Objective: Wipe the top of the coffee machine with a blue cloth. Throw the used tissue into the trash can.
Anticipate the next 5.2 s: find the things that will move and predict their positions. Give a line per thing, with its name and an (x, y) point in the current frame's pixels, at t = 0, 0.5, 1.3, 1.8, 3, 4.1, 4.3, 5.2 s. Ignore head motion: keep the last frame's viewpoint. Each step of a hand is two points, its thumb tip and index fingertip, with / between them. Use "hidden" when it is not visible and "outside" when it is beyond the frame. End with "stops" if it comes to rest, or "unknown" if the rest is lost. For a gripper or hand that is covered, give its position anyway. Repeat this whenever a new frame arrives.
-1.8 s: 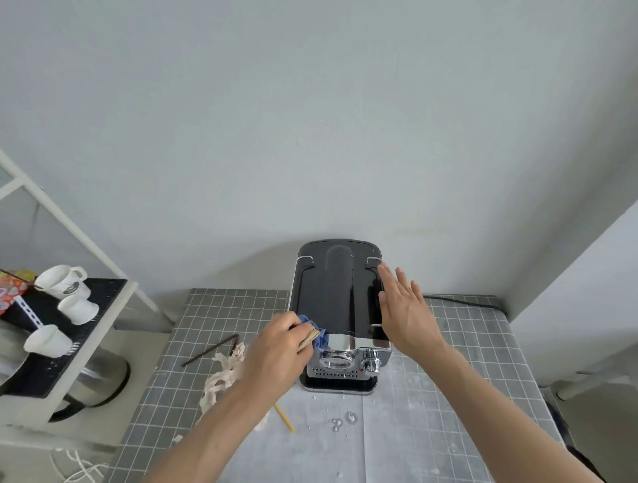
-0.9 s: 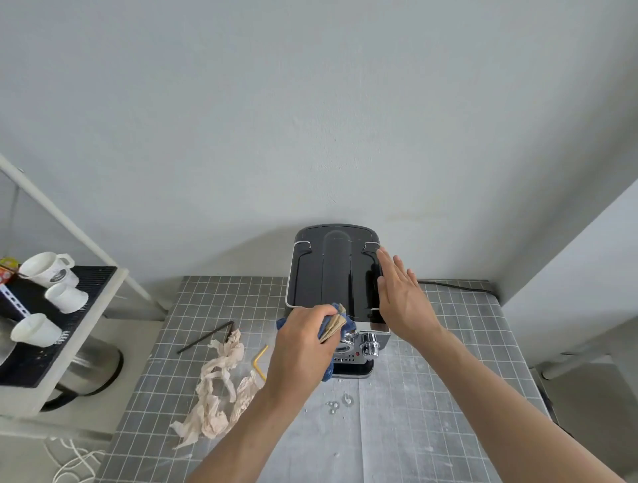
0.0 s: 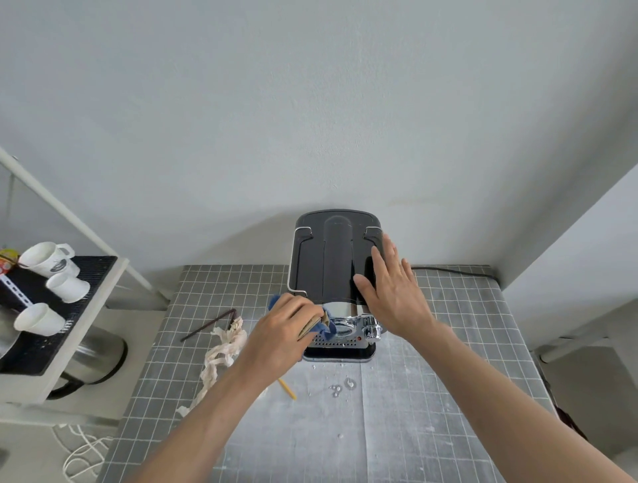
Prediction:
blue cloth: (320, 324) (326, 321) (314, 317) (293, 317) (309, 296) (337, 309) (340, 311) (357, 436)
left hand: (316, 335)/(321, 316) (315, 324)/(322, 309) (320, 317)/(313, 308) (289, 308)/(296, 298) (351, 311)/(360, 296) (318, 315)/(324, 284) (322, 324)/(318, 314) (335, 448)/(333, 446)
right hand: (359, 274)/(376, 247) (360, 274)/(375, 250) (360, 275)/(373, 251) (361, 274)/(374, 249) (383, 266)/(378, 242) (343, 327)/(354, 300) (348, 328)/(360, 311) (371, 458)/(380, 445)

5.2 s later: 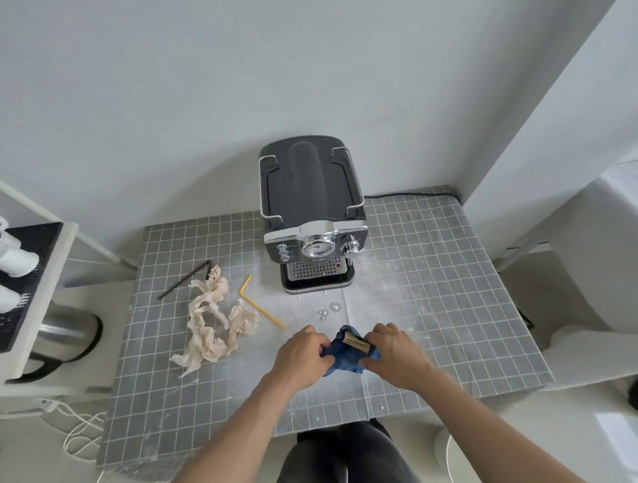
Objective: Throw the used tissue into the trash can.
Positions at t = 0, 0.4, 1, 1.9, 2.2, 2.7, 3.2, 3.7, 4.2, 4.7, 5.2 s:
blue cloth: (347, 353) (349, 367) (355, 364) stops
crumpled beige tissue: (209, 327) (209, 327) (188, 304) (166, 298) (167, 313) (162, 322) (160, 326) (178, 330) (186, 328) (236, 315) (419, 353)
left hand: (329, 357)/(328, 356) (330, 372)/(332, 367) (225, 348)/(226, 333) (202, 343)/(194, 338) (190, 354)/(188, 350) (157, 356)/(146, 339) (148, 359)/(146, 368) (168, 358)/(173, 335) (186, 354)/(184, 339) (247, 329)/(246, 311) (419, 367)/(418, 349)
right hand: (362, 359)/(368, 348) (367, 369)/(367, 351) (282, 336)/(281, 310) (232, 317)/(203, 291) (231, 316)/(218, 312) (234, 318)/(223, 309) (226, 339)/(221, 302) (231, 333)/(229, 321) (240, 327)/(236, 327) (301, 323)/(298, 317) (463, 383)/(464, 373)

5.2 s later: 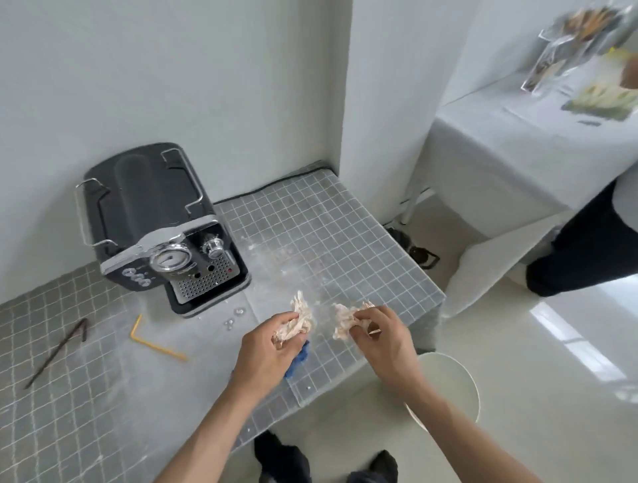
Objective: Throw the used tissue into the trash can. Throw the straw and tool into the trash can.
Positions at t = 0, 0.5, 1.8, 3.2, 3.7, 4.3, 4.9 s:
crumpled beige tissue: (295, 321) (402, 343) (422, 396) stops
yellow bent straw: (152, 345) (152, 345) (152, 345) (152, 345) (152, 345) (162, 343) (173, 341)
dark brown bent straw-like tool: (58, 350) (58, 350) (58, 350) (58, 350) (58, 350) (78, 344) (95, 354)
left hand: (304, 333)/(301, 317) (456, 361)/(451, 346) (462, 374)/(454, 351) (171, 366)/(148, 340) (66, 381)/(43, 365) (50, 365)/(47, 364) (65, 392)/(65, 394)
right hand: (354, 330)/(353, 320) (495, 382)/(495, 376) (482, 397)/(486, 386) (210, 349)/(222, 304) (134, 364)/(146, 336) (145, 346)/(153, 343) (158, 347)/(162, 345)

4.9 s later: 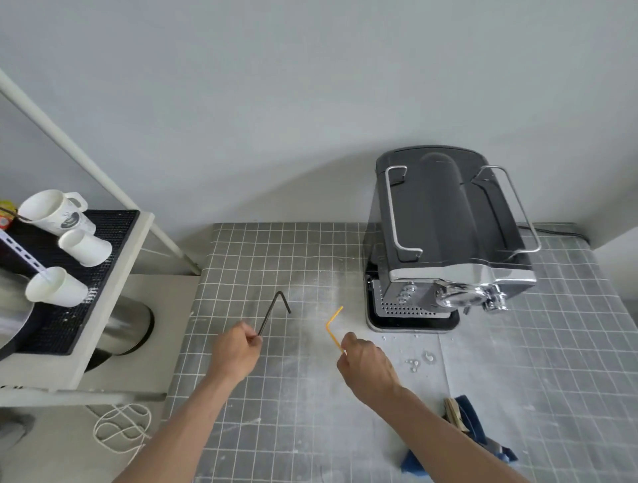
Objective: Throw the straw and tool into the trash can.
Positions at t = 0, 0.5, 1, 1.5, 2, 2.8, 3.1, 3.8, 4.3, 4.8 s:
blue cloth: (469, 430) (469, 430) (469, 430) (469, 430) (469, 430) (469, 430) (469, 430) (456, 440) (602, 452) outside
yellow bent straw: (332, 333) (419, 374) outside outside outside outside hidden hidden hidden hidden
dark brown bent straw-like tool: (272, 306) (357, 352) (576, 449) outside outside stops
left hand: (258, 339)/(259, 342) (363, 418)/(366, 418) outside outside outside outside outside/(524, 432) (441, 460)/(434, 440) (592, 466)/(583, 449) (637, 477)/(613, 441)
right hand: (349, 350)/(350, 348) (472, 426)/(462, 418) outside outside outside outside outside/(631, 476) (489, 463)/(486, 449) outside outside

